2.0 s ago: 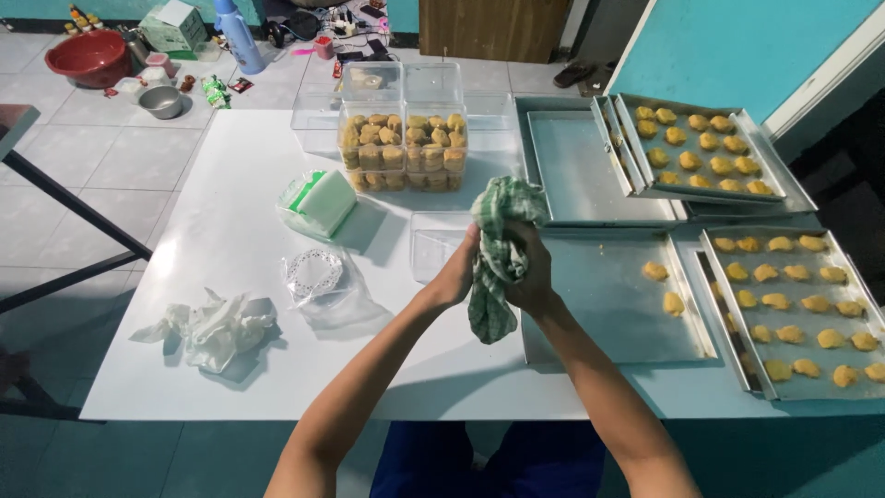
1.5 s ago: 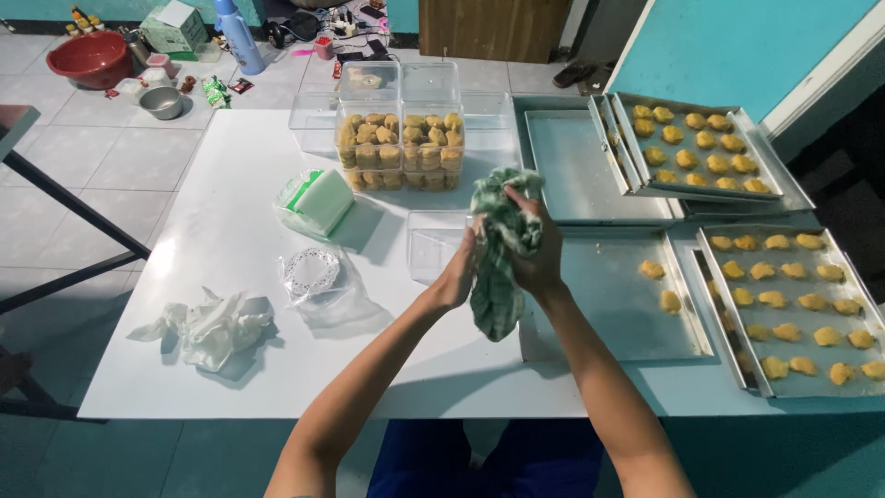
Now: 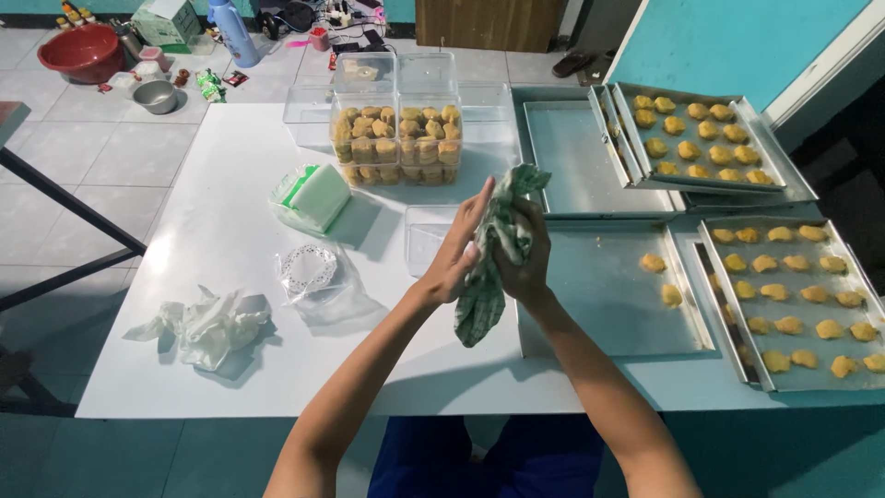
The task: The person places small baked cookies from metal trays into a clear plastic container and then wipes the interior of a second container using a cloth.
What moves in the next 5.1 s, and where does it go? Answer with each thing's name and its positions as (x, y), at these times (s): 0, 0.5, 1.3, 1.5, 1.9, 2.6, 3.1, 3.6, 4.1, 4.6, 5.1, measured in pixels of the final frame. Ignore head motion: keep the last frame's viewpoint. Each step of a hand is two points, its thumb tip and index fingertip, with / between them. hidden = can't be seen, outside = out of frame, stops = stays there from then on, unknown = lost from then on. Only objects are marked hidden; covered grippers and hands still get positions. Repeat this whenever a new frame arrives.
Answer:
green checked cloth: (495, 252) (491, 251) (468, 261) (474, 268) (483, 265) (476, 259) (477, 255) (481, 268) (501, 288) (488, 289) (484, 279)
clear plastic lid: (480, 235) (478, 235) (447, 233) (469, 226) (466, 226) (459, 226) (467, 229) (479, 228) (479, 217) (466, 224) (457, 224)
left hand: (481, 252)/(493, 182) (478, 233)/(495, 184) (434, 220)/(468, 161) (464, 231)/(491, 177) (472, 242)/(507, 192) (446, 245)/(476, 173) (451, 251)/(482, 182) (466, 266)/(499, 193) (499, 244)/(488, 182) (480, 242)/(472, 210) (449, 209)/(451, 192)
right hand: (481, 237)/(497, 211) (477, 253)/(490, 225) (461, 273)/(468, 236) (473, 262)/(484, 219) (475, 278)/(493, 230) (462, 268)/(476, 241) (474, 251)/(487, 214) (479, 282)/(491, 241) (495, 248)/(498, 223) (485, 277)/(491, 247) (486, 284)/(484, 251)

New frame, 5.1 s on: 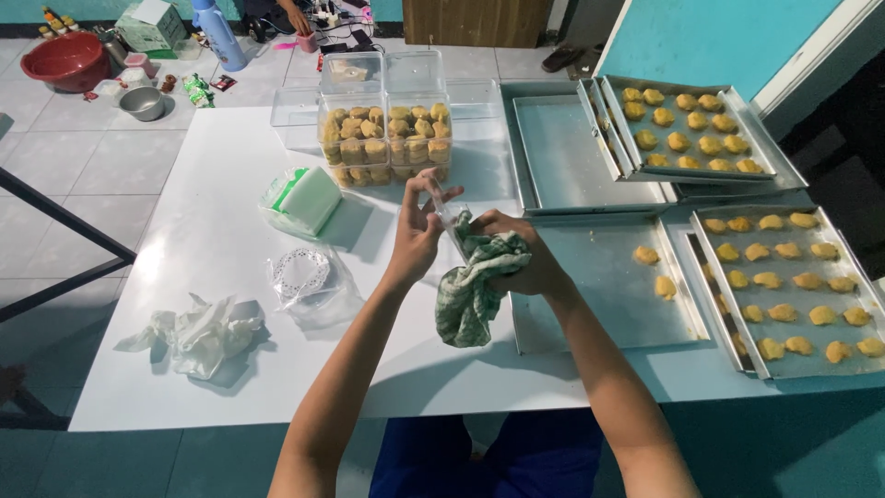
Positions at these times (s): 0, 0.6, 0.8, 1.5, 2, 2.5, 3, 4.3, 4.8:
green checked cloth: (474, 279) (469, 279) (466, 275) (473, 256) (476, 251) (477, 243) (474, 238) (476, 247) (463, 239)
clear plastic lid: (447, 224) (444, 229) (443, 229) (445, 235) (456, 232) (445, 220) (415, 204) (465, 236) (445, 228)
left hand: (437, 210)/(440, 193) (420, 184)/(446, 186) (410, 179)/(450, 182) (429, 189)/(479, 188) (458, 207)/(475, 183) (428, 215)/(453, 154) (363, 210)/(399, 192) (454, 220)/(473, 176) (440, 219)/(463, 171)
right hand: (477, 284)/(474, 251) (457, 279)/(473, 263) (461, 273)/(479, 263) (490, 233)/(494, 233) (475, 254)/(478, 209) (473, 262)/(484, 210) (486, 250)/(506, 214) (470, 242)/(485, 196) (459, 275)/(459, 237)

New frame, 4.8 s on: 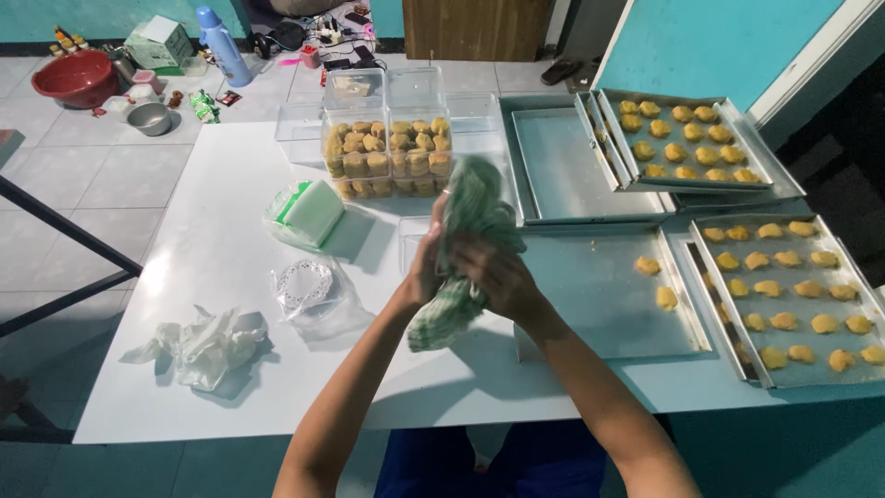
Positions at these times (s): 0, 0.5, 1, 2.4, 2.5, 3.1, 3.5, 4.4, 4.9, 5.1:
green checked cloth: (463, 249) (466, 269) (472, 286) (521, 243) (547, 228) (469, 298) (516, 339) (451, 315) (460, 288) (469, 283)
clear plastic lid: (445, 238) hidden hidden (441, 242) (429, 235) (427, 290) hidden hidden (425, 262) (427, 267)
empty clear plastic container: (418, 246) (418, 246) (418, 246) (418, 246) (418, 246) (418, 246) (418, 246) (366, 257) (360, 270) (358, 271)
left hand: (440, 230)/(462, 183) (463, 236)/(488, 192) (481, 242)/(502, 198) (388, 232)/(419, 185) (373, 229)/(398, 184) (393, 265)/(418, 214) (432, 300)/(439, 212) (376, 284)/(372, 206) (374, 293)/(372, 215) (374, 296)/(374, 216)
right hand: (460, 284)/(459, 247) (470, 269)/(475, 242) (471, 256)/(481, 257) (535, 225)/(543, 217) (584, 204)/(578, 206) (492, 268)/(478, 257) (545, 313)/(527, 303) (454, 288)/(480, 275) (492, 280)/(493, 262) (498, 267)/(503, 256)

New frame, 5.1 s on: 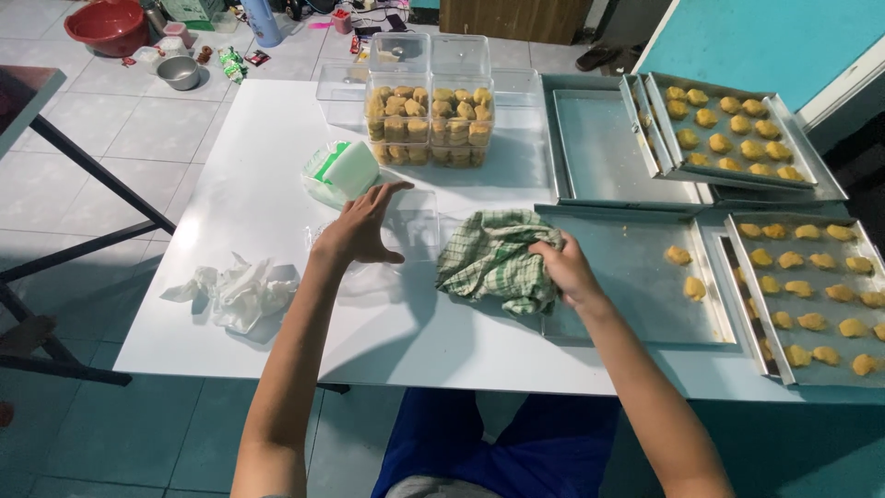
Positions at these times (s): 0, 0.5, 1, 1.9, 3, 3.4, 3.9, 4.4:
green checked cloth: (495, 260) (549, 229) (538, 204) (546, 151) (503, 222) (551, 174) (479, 183) (551, 197)
clear plastic lid: (459, 238) (482, 236) stops
empty clear plastic container: (407, 228) (418, 206) (480, 205) (477, 177) (469, 169) (458, 173) (456, 174) (436, 171)
left hand: (400, 263)/(407, 183) (413, 250)/(417, 165) (499, 248)/(515, 204) (469, 175)/(457, 127) (474, 214)/(458, 148) (459, 193)/(424, 136) (452, 179)/(433, 121) (434, 185)/(413, 134)
right hand: (527, 247)/(531, 237) (567, 212)/(576, 195) (506, 192)/(536, 166) (546, 156)/(547, 131) (475, 215)/(491, 200) (524, 156)/(535, 170) (478, 211)/(492, 203) (551, 161)/(553, 171)

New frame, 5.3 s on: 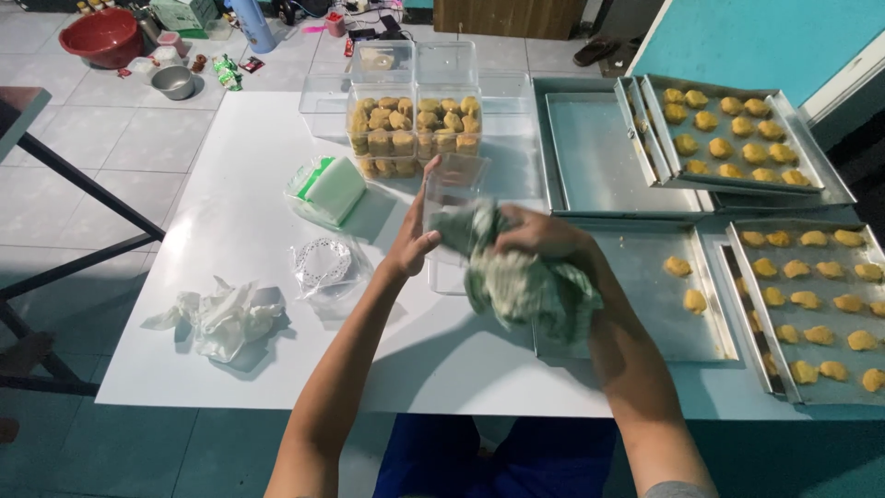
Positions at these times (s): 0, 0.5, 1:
green checked cloth: (519, 274) (495, 275) (502, 270)
empty clear plastic container: (454, 201) (436, 200) (431, 212)
left hand: (444, 240)/(435, 160) (414, 208)/(417, 145) (416, 217)/(405, 156)
right hand: (496, 255)/(491, 237) (475, 272)/(490, 262) (484, 268)/(493, 262)

